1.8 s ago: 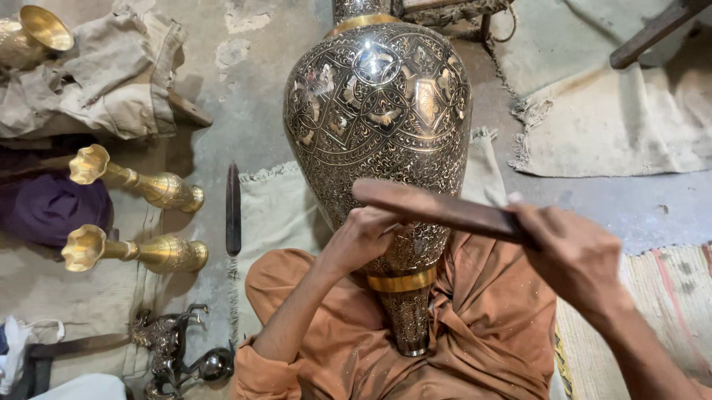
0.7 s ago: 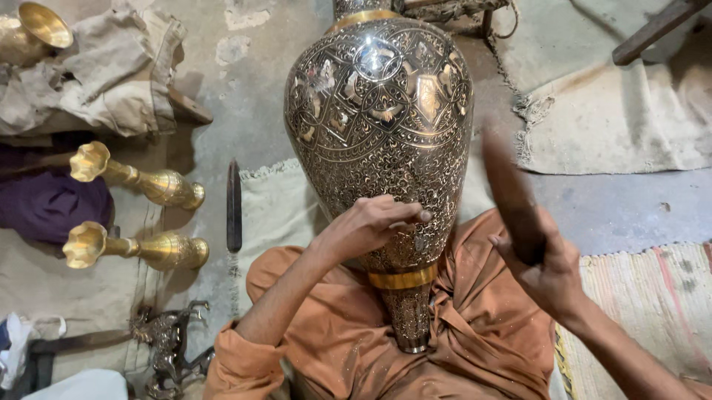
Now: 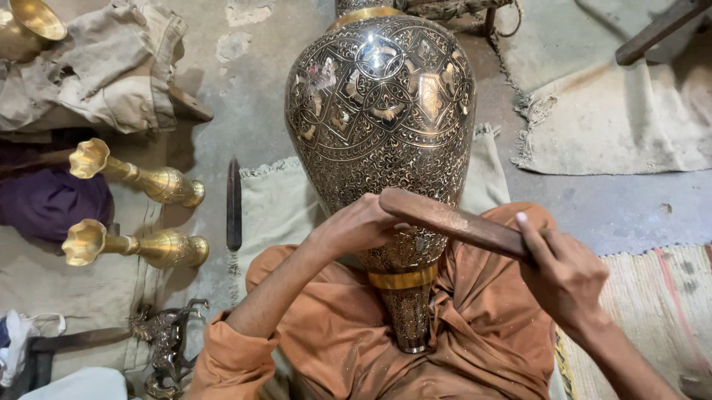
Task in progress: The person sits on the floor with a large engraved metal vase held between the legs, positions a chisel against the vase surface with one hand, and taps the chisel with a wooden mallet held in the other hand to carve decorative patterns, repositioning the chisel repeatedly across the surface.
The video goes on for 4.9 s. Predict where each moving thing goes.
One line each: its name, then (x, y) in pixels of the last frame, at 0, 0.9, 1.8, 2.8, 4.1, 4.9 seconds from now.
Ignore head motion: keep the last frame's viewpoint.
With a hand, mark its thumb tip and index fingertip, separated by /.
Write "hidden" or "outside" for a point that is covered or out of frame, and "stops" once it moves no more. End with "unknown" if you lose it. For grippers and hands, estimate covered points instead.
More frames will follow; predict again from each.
large engraved black and gold vase: (384, 150) (384, 150) (384, 150) (388, 128) (398, 140) (391, 145)
flat wooden mallet stick: (462, 224) (532, 219) (579, 282) stops
small chisel: (405, 227) (358, 197) (353, 296) hidden (220, 366) (354, 260)
left hand: (411, 227)/(423, 219) (367, 208)/(361, 205) (364, 300)/(359, 288) outside (243, 351)/(220, 352) (370, 270)/(360, 254)
right hand: (520, 252)/(527, 217) (539, 254)/(568, 223) (474, 279)/(471, 266) (389, 276)/(398, 253) (422, 297)/(436, 262) (419, 317)/(426, 284)

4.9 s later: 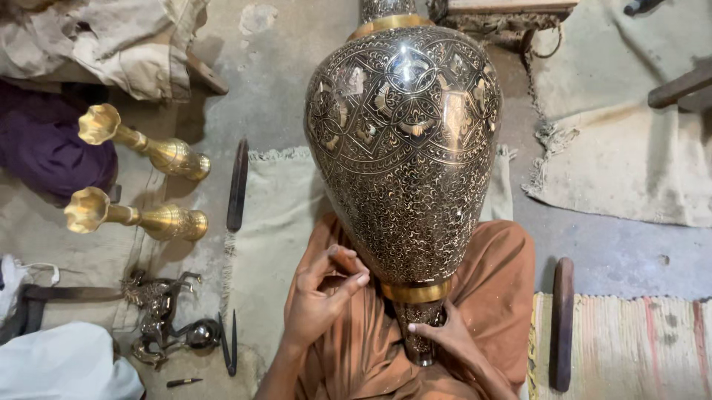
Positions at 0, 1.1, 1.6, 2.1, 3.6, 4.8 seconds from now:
flat wooden mallet stick: (562, 324) (562, 320) (642, 279) (506, 238) (530, 242) (432, 236)
small chisel: (349, 263) (419, 217) (444, 240) (438, 227) (424, 223) hidden
left hand: (363, 276)/(356, 259) (429, 233)/(429, 207) (434, 248)/(445, 233) (430, 235)/(448, 217) (425, 234)/(431, 214) (407, 234)/(405, 227)
right hand: (403, 324)/(415, 292) (539, 307)/(578, 302) (575, 296)/(602, 277) (568, 276)/(588, 268) (578, 284)/(589, 255) (550, 238)/(524, 207)

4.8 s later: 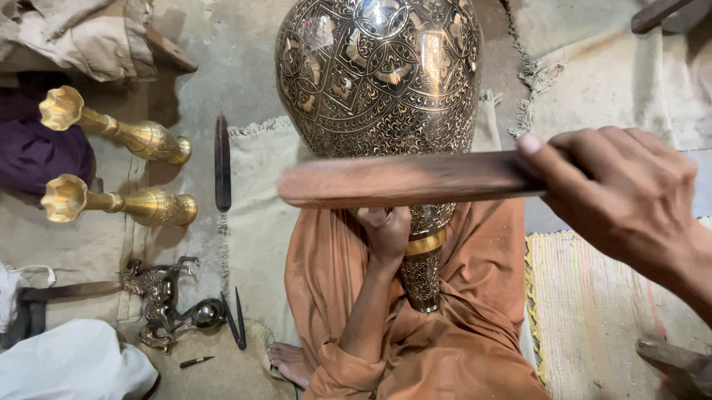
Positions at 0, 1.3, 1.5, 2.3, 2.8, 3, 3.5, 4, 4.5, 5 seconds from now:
flat wooden mallet stick: (423, 180) (435, 176) (440, 159) (436, 178) (432, 160) (482, 132) (436, 161) (442, 172) (520, 128) (617, 110)
small chisel: hidden (393, 205) (390, 203) (390, 207) (395, 198) (399, 194) (398, 191) (395, 199) (409, 183) (415, 181)
left hand: (400, 191)/(396, 184) (404, 189)/(402, 176) (403, 192)/(401, 181) (404, 190)/(399, 180) (407, 189)/(401, 183) (406, 189)/(403, 181) (405, 190)/(403, 181) (405, 192)/(404, 183) (406, 191)/(408, 176) (409, 191)/(414, 176)
right hand: (541, 169)/(513, 140) (543, 166)/(507, 132) (517, 185)/(517, 131) (530, 169)/(505, 140) (537, 168)/(514, 138) (513, 179)/(513, 133) (523, 175)/(492, 139) (527, 174)/(518, 135) (526, 185)/(532, 143) (526, 181)/(545, 144)

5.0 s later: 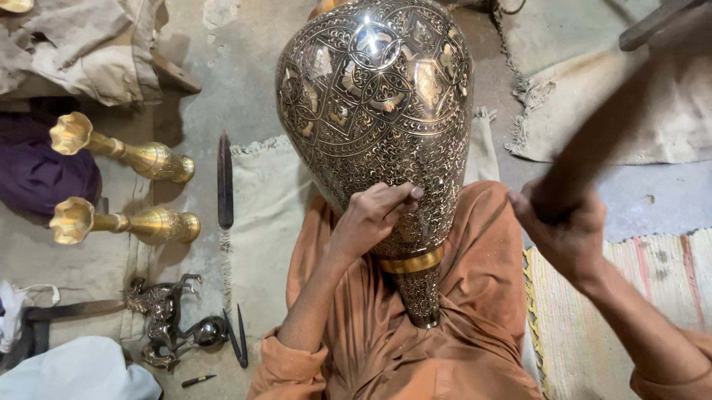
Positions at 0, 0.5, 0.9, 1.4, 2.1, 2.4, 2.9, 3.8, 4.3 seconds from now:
flat wooden mallet stick: (606, 128) (581, 183) (472, 190) (533, 201) (500, 208) (477, 211) (471, 205) (461, 199) (467, 205)
small chisel: (413, 197) (417, 199) (423, 197) (429, 199) (344, 127) (342, 114) (340, 88) (337, 32) (343, 91)
left hand: (408, 207)/(412, 192) (401, 208)/(413, 191) (402, 203)/(421, 194) (414, 209)/(426, 195) (367, 131)/(359, 132) (362, 116)/(352, 115) (361, 87)/(353, 79) (358, 36)/(351, 26) (361, 96)/(356, 91)
right hand: (521, 196)/(538, 161) (534, 193)/(578, 156) (513, 211)/(538, 173) (523, 212)/(529, 179) (462, 230)/(465, 209) (441, 235)/(446, 211) (432, 230)/(436, 205) (418, 223)/(426, 197) (435, 233)/(439, 219)

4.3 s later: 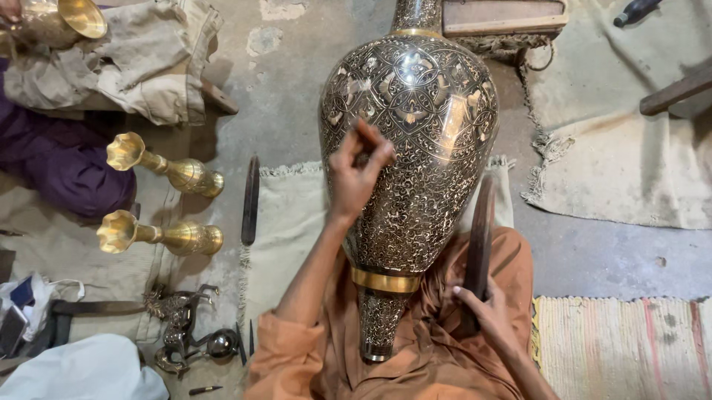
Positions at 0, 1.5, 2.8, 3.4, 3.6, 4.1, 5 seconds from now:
flat wooden mallet stick: (479, 250) (449, 195) (484, 127) (505, 104) (480, 138) (447, 183) (468, 163)
small chisel: (373, 136) (403, 210) (401, 197) (403, 196) (404, 200) (402, 205) (405, 196)
left hand: (389, 141)/(385, 136) (414, 216)/(411, 207) (411, 205)/(412, 189) (408, 209)/(410, 190) (408, 210)/(408, 192) (408, 208)/(409, 197) (402, 209)/(406, 184)
right hand: (446, 274)/(451, 259) (503, 204)/(502, 168) (495, 179)/(513, 125) (505, 178)/(511, 134) (503, 172)/(527, 121) (508, 189)/(511, 145) (506, 187)/(522, 143)

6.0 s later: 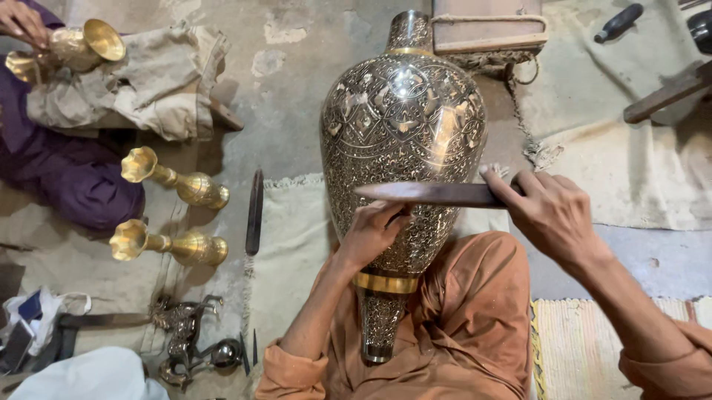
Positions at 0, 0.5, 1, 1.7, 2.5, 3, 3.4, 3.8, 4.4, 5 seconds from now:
flat wooden mallet stick: (439, 194) (583, 115) (458, 189) (468, 185) (527, 138) (460, 171) (456, 171) (455, 157) (441, 166) (446, 157)
small chisel: (405, 210) (408, 202) (409, 202) (409, 195) (411, 191) (408, 197) (400, 193) stops
left hand: (413, 218)/(415, 205) (408, 217)/(412, 194) (408, 215)/(415, 195) (416, 210)/(419, 185) (413, 207)/(418, 184) (415, 210)/(417, 195) (406, 203)/(405, 186) (407, 201)/(403, 180) (404, 201)/(406, 195) (404, 200)/(405, 176)
right hand: (505, 194)/(504, 168) (494, 195)/(520, 149) (501, 206)/(490, 176) (521, 196)/(509, 166) (521, 177)/(545, 151) (518, 191)/(506, 159) (517, 184)/(495, 154) (521, 149)/(500, 121) (498, 165)/(495, 131) (488, 174)/(486, 128)

